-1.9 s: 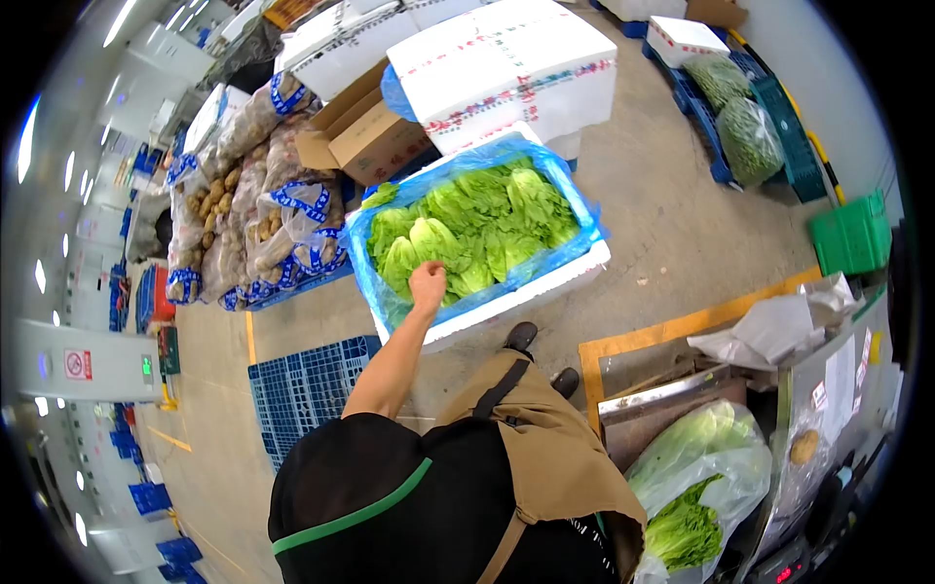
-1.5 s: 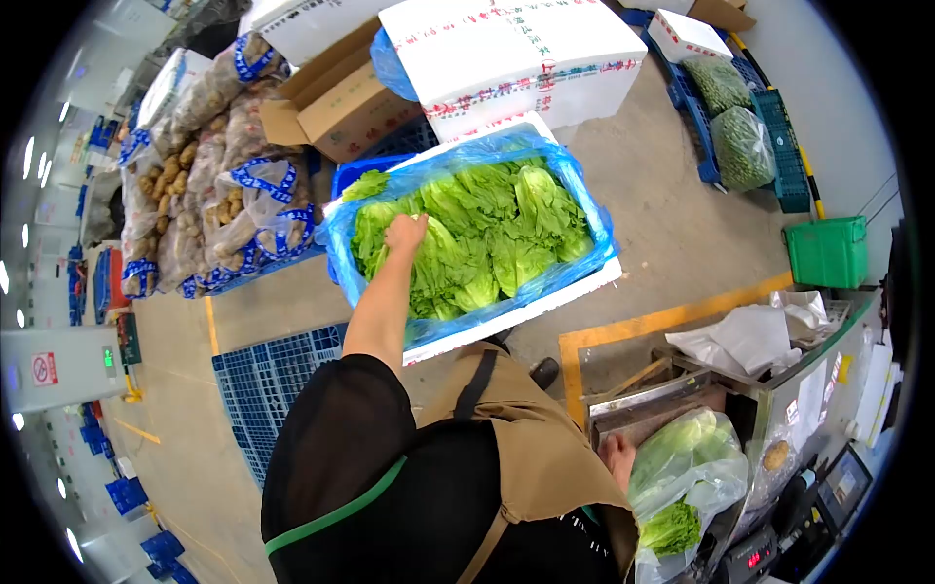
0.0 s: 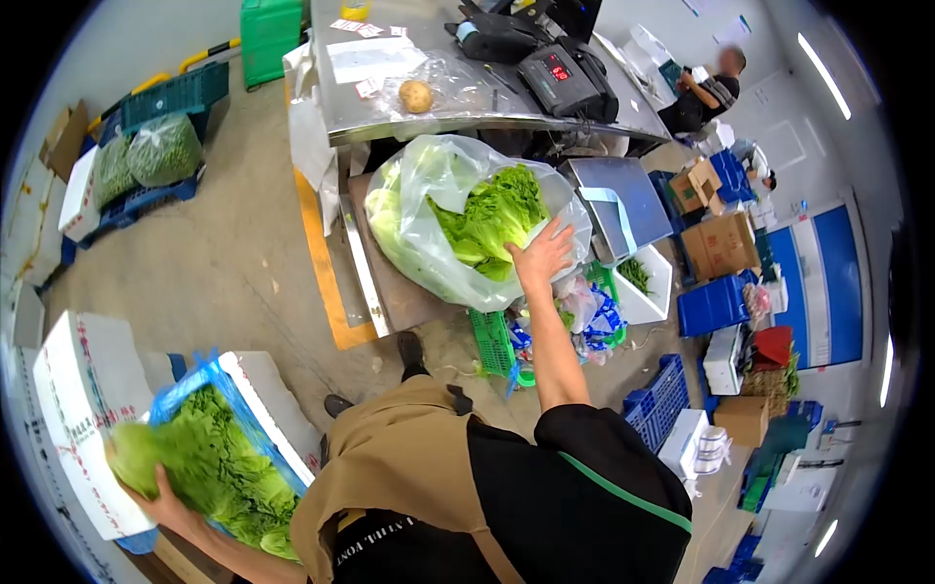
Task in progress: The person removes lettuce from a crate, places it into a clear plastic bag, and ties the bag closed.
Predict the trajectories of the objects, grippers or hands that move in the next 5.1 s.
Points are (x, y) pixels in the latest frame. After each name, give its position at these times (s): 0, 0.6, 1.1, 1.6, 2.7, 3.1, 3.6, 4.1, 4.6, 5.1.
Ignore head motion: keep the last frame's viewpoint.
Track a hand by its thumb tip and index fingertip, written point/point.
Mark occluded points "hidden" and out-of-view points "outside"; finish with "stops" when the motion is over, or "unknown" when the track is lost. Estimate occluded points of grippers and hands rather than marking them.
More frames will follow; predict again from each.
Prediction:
clear plastic bag: (470, 222) (529, 212) (522, 208) (484, 199) (311, 322) stops
romaine lettuce head: (161, 456) (517, 244) (506, 258) (488, 218) hidden hidden hidden hidden hidden hidden
romaine lettuce head: hidden hidden hidden hidden (277, 561) outside (247, 467) (265, 409) (194, 439) (255, 429)
romaine lettuce head: (197, 418) (197, 418) (197, 418) (197, 418) (197, 418) (197, 418) (197, 418) (196, 416) (165, 446) (205, 456)
left hand: (150, 465)/(120, 472) (531, 267)/(542, 260) (516, 293)/(535, 294) (448, 231)/(451, 212) (276, 551)/(274, 579) outside (171, 460)/(180, 458) (180, 420)/(189, 443) (159, 462)/(155, 454) (178, 446)/(175, 432)
right hand: (522, 240)/(563, 223) (601, 288)/(607, 280) (596, 268)/(601, 259) (580, 241)/(587, 234) (239, 469)/(216, 472) (212, 532)/(168, 513) (227, 452)/(230, 451) (256, 393)/(249, 391) (168, 438)/(150, 402) (238, 416)/(223, 407)

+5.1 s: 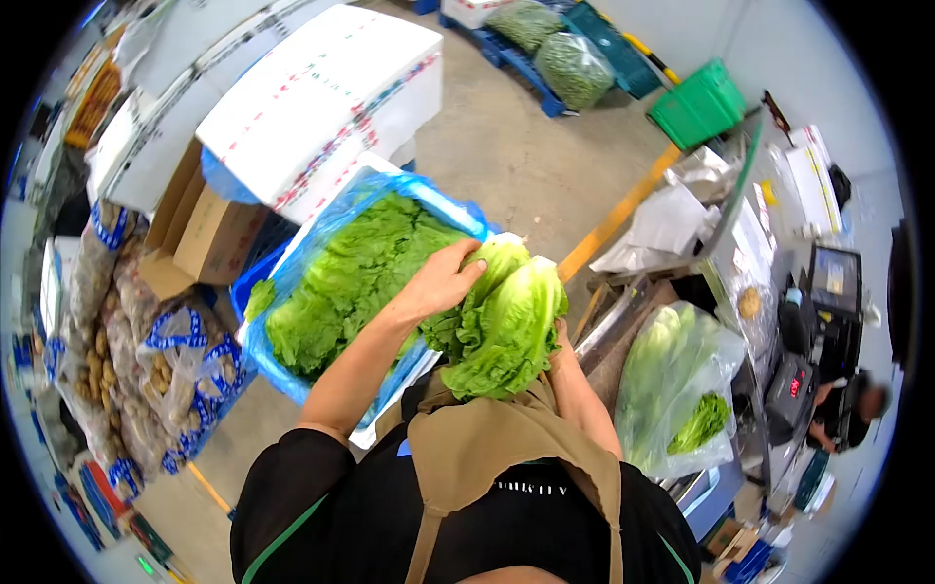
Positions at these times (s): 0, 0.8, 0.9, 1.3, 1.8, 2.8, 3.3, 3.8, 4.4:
clear plastic bag: (676, 387) (676, 387) (676, 387) (772, 426) (788, 410) (684, 358) (654, 348) (654, 356) (690, 374)
romaine lettuce head: (513, 330) (723, 503) (719, 491) (738, 420) (700, 400) hidden hidden hidden hidden
romaine lettuce head: (475, 292) (747, 468) (740, 460) (744, 385) (714, 364) hidden hidden hidden hidden
left hand: (481, 262)/(473, 244) (726, 389)/(738, 394) (729, 371)/(739, 373) (784, 366)/(777, 367) (786, 347)/(780, 350) (403, 285)/(394, 278) (310, 245)/(297, 265) (321, 247)/(303, 260) (283, 266)/(282, 250)
right hand: (540, 319)/(505, 283) (724, 517)/(746, 495) (722, 509)/(742, 486) (745, 421)/(752, 395) (693, 331)/(703, 325) (701, 338)/(711, 335) (707, 362)/(715, 366) (706, 339)/(717, 331) (545, 275)/(555, 216)

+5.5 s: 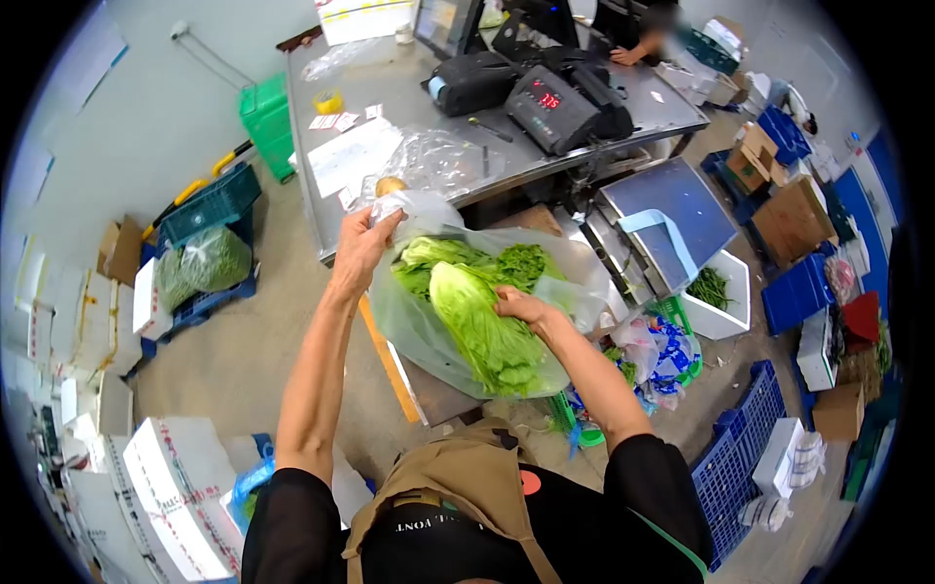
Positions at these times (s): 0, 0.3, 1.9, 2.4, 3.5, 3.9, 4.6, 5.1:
clear plastic bag: (482, 299) (458, 287) (348, 400) stops
romaine lettuce head: (484, 324) (475, 308) hidden hidden hidden hidden hidden hidden
romaine lettuce head: (262, 539) (262, 539) (262, 539) (265, 542) (288, 565) (289, 551) (281, 555) (328, 457)
romaine lettuce head: outside outside outside outside outside outside outside (249, 485)
left hand: (403, 219)/(407, 226) (384, 262)/(398, 265) (271, 548)/(281, 556) (258, 544)/(262, 550) outside outside outside (202, 494)/(219, 455)
right hand: (487, 308)/(488, 288) (446, 282)/(445, 263) (298, 362)/(301, 344) (269, 500)/(257, 496) (284, 563)/(279, 550) (285, 551)/(278, 536) (269, 555)/(274, 545) (298, 451)/(290, 430)

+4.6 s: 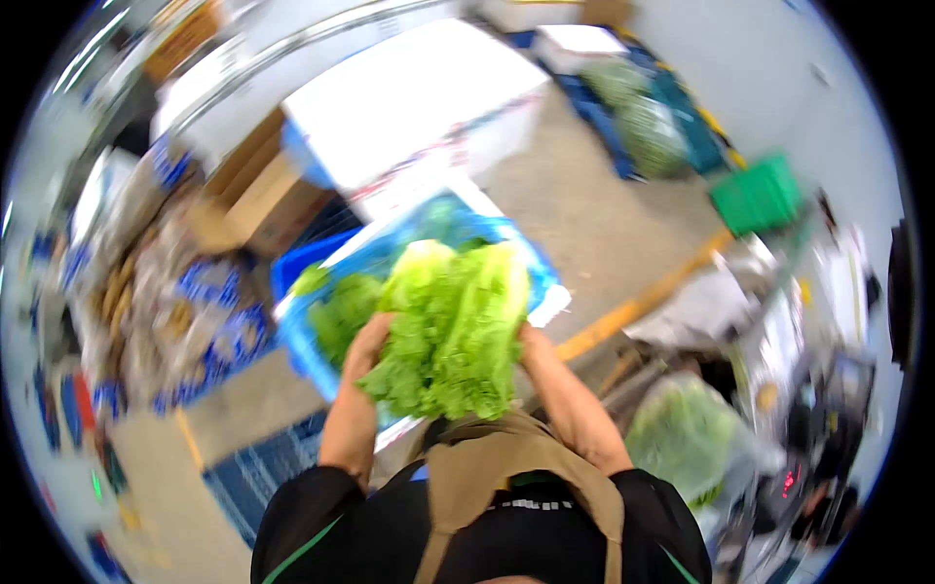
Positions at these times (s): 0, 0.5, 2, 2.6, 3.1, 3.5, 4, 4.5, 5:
clear plastic bag: (690, 441) (690, 441) (690, 441) (726, 509) (718, 495) (732, 467) (676, 429) stops
romaine lettuce head: (479, 330) (679, 444) (711, 495) (692, 504) hidden hidden hidden hidden hidden
romaine lettuce head: (411, 324) (719, 424) (685, 492) (674, 508) hidden hidden hidden hidden hidden
left hand: (391, 319)/(413, 312) (746, 397)/(744, 390) (687, 492)/(718, 486) (678, 485)/(708, 480) (662, 490)/(688, 480) (696, 490)/(709, 480) (460, 341)/(485, 317) (467, 325)/(488, 290) (488, 263)/(499, 255)
right hand: (474, 312)/(465, 299) (700, 429)/(691, 396) (710, 498)/(726, 490) outside outside/(700, 581) (728, 525)/(732, 515) (537, 340)/(524, 311) (544, 368)/(542, 350) (508, 302)/(500, 283)

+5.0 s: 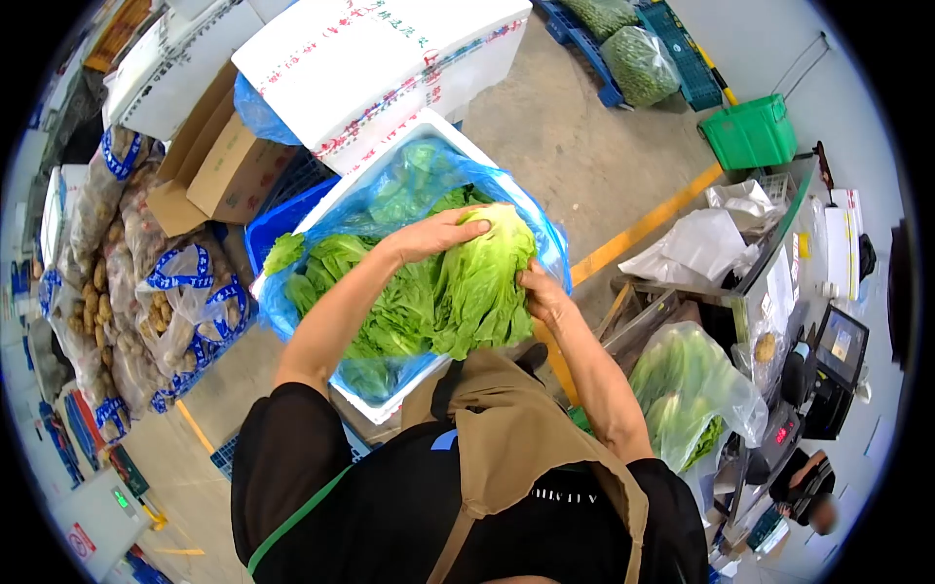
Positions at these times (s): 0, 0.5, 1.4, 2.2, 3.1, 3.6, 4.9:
romaine lettuce head: (482, 280) (522, 310) (502, 338) (481, 323) (467, 326) (456, 324) (466, 331)
loose lettuce leaf: hidden hidden hidden hidden (525, 246) (268, 176) hidden
left hand: (489, 232)/(499, 215) (443, 315)/(450, 286) (408, 206)/(421, 190) (325, 208)/(319, 187) (425, 242)/(433, 232) (268, 224)/(265, 221) (282, 214)/(294, 205)
right hand: (514, 272)/(499, 244) (540, 328)/(545, 285) (534, 295)/(501, 277) (499, 273)/(481, 267) (479, 294)/(469, 268) (471, 294)/(456, 276) (472, 294)/(439, 298)

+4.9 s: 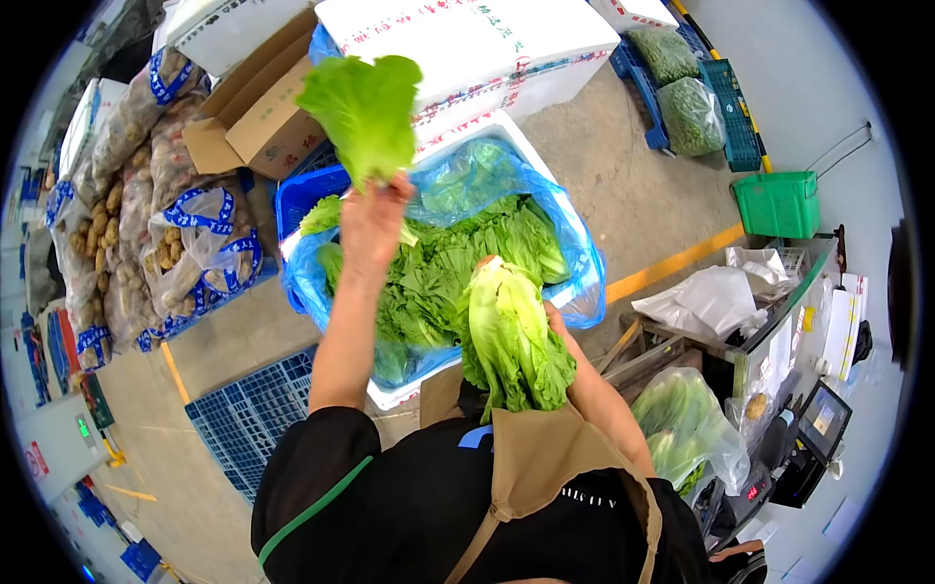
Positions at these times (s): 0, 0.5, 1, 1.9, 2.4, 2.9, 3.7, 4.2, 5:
romaine lettuce head: (513, 334) (520, 320) (522, 345) (504, 349) (497, 344) (498, 349) (520, 343) (512, 352) (503, 338)
pale lettuce leaf scraps: hidden hidden hidden hidden hidden (444, 244) (453, 312) (476, 307) (375, 202)
left hand: (366, 174)/(380, 167) (476, 303)/(500, 282) (473, 315)/(484, 305) (317, 173)/(324, 167) (459, 314)/(484, 268) (452, 251)/(461, 245) (473, 316)/(476, 305) (466, 317)/(500, 301) (381, 200)/(391, 196)
right hand: (529, 299)/(493, 296) (535, 288)/(502, 283) (538, 308)/(504, 306) (512, 309)/(490, 308) (516, 337)/(487, 277) (525, 344)/(489, 287) (532, 308)/(497, 296) (533, 331)/(512, 295) (523, 347)/(494, 275)

